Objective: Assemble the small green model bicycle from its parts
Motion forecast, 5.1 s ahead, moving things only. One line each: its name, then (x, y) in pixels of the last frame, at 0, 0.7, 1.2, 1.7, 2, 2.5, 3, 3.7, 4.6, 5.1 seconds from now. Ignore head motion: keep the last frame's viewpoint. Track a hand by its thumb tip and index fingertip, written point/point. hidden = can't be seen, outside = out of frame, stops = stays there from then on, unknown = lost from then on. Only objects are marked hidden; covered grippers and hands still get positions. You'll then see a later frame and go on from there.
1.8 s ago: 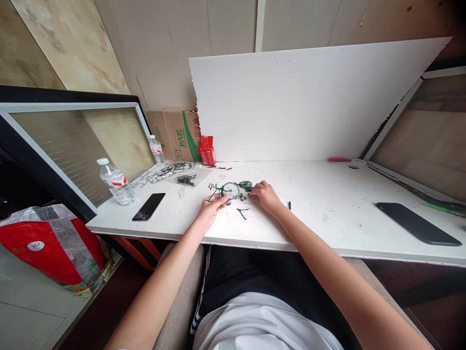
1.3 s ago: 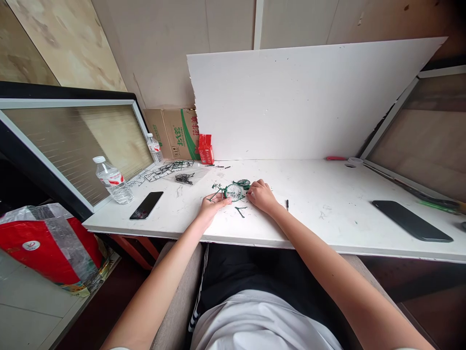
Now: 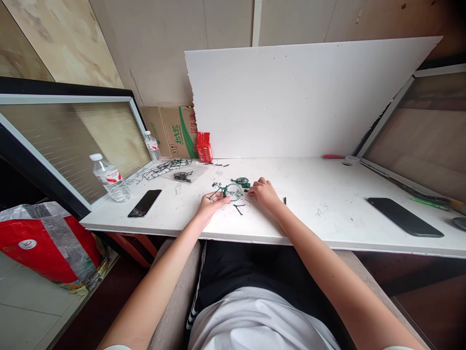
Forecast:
left hand: (232, 199)/(227, 197) (233, 200)/(229, 197) (237, 206)/(230, 201) stops
right hand: (253, 191)/(250, 196) (251, 188)/(247, 191) (245, 205)/(239, 208) (243, 205)/(240, 209) (246, 202)/(244, 204) stops

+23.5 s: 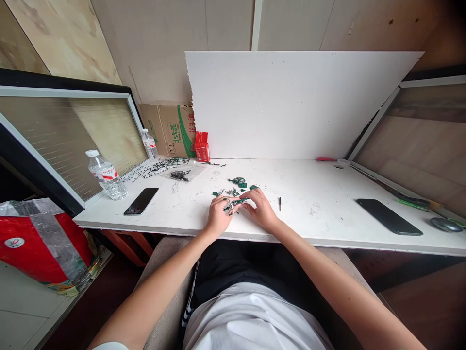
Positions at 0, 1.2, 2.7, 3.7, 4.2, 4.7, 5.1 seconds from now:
right hand: (241, 203)/(240, 200) (246, 201)/(244, 197) (245, 202)/(247, 206) (244, 204)/(245, 203) (244, 200)/(248, 208) (244, 203)/(246, 206) (244, 204)/(245, 203)

